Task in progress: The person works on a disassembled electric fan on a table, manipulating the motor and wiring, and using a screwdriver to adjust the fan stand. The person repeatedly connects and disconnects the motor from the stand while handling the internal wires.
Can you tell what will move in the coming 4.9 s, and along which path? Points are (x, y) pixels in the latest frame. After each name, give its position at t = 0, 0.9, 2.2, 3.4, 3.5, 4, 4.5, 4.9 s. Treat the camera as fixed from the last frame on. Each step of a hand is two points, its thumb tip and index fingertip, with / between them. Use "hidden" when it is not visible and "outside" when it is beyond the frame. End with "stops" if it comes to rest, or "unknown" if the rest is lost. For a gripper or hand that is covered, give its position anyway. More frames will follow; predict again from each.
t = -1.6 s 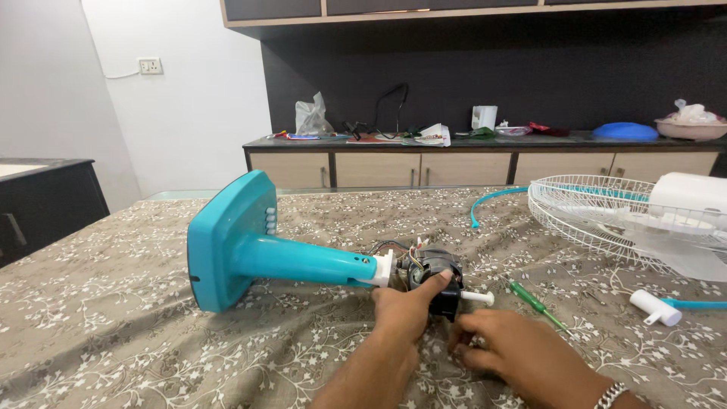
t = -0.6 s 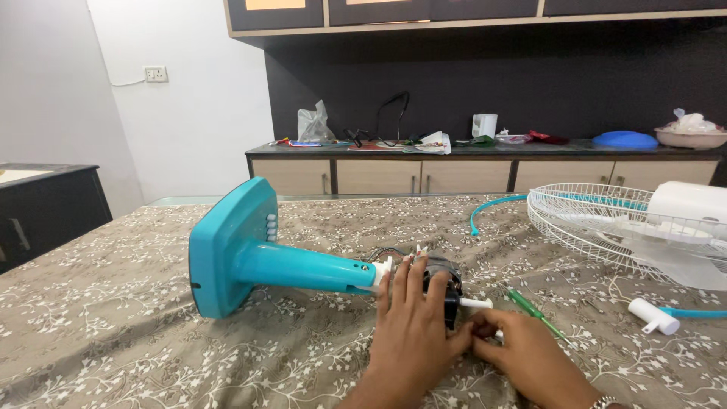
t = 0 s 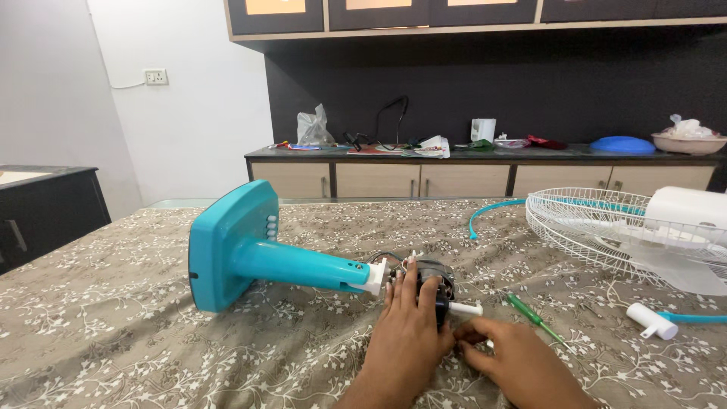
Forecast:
white wing knob bolt: hidden hidden (540, 300) hidden hidden hidden hidden (558, 275)
left hand: (450, 323)/(429, 275) (445, 341)/(440, 285) (445, 338)/(444, 285) (448, 341)/(447, 285) (446, 341)/(446, 286) (447, 340)/(448, 285) (448, 344)/(447, 287) (450, 341)/(428, 273)
right hand: (458, 350)/(458, 333) (462, 339)/(458, 322) (497, 304)/(493, 303) (568, 296)/(571, 302) (568, 295)/(573, 299) (563, 301)/(567, 304) (565, 292)/(571, 297) (519, 276)/(520, 283)

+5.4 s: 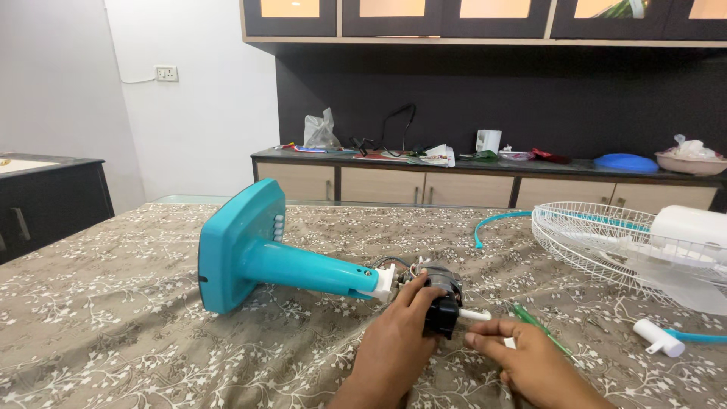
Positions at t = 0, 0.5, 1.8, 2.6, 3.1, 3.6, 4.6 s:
teal fan stand with base: (276, 259) (276, 259) (276, 259) (276, 259) (273, 263) (274, 261) (261, 264)
black and silver fan motor: (440, 299) (435, 300) (433, 300) (427, 313) stops
white wing knob bolt: (509, 343) hidden hidden (503, 380) (486, 310) (384, 248) (369, 276)
left hand: (437, 335)/(437, 291) (435, 341)/(436, 294) (430, 338)/(435, 294) (399, 286)/(376, 283) (328, 270)/(337, 283) (338, 271)/(351, 276) (341, 288)/(348, 281)
right hand: (475, 341)/(477, 342) (471, 334)/(474, 342) (466, 351)/(457, 334) (493, 358)/(474, 351) (487, 293)/(465, 297) (382, 251)/(383, 246) (369, 293)/(359, 263)

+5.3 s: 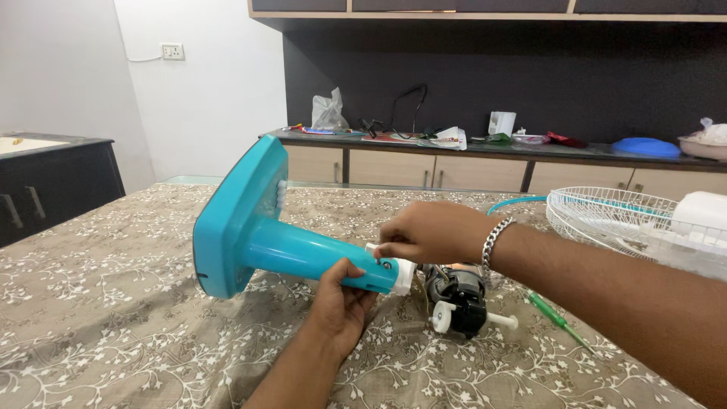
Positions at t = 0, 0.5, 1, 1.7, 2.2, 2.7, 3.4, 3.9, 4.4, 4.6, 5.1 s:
white wing knob bolt: (374, 249) (388, 239) (383, 251) (383, 244) (385, 254) stops
right hand: (380, 257)/(393, 253) (373, 269)/(382, 240) (381, 279)/(378, 244) (365, 253)/(403, 266) (383, 269)/(400, 252) (387, 281)/(375, 242) (373, 265)/(397, 253) (376, 276)/(378, 243) (367, 249)/(391, 252) (378, 275)/(397, 249) (374, 242)/(394, 256)

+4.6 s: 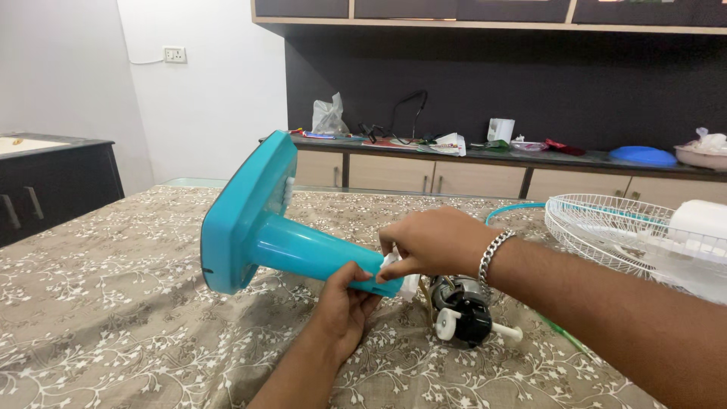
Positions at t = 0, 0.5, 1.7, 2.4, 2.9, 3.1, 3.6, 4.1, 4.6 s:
left hand: (362, 272)/(367, 274) (365, 271)/(371, 269) (358, 262)/(371, 261) (361, 263)/(370, 261) (358, 261)/(369, 263) (358, 263)/(378, 259) (357, 261)/(369, 262) stops
right hand: (381, 282)/(399, 255) (376, 248)/(396, 262) (377, 261)/(402, 260) (382, 260)/(393, 245) (377, 274)/(402, 255) (374, 258)/(407, 266) (397, 281)/(387, 253) (399, 284)/(383, 245) (394, 275)/(423, 269)

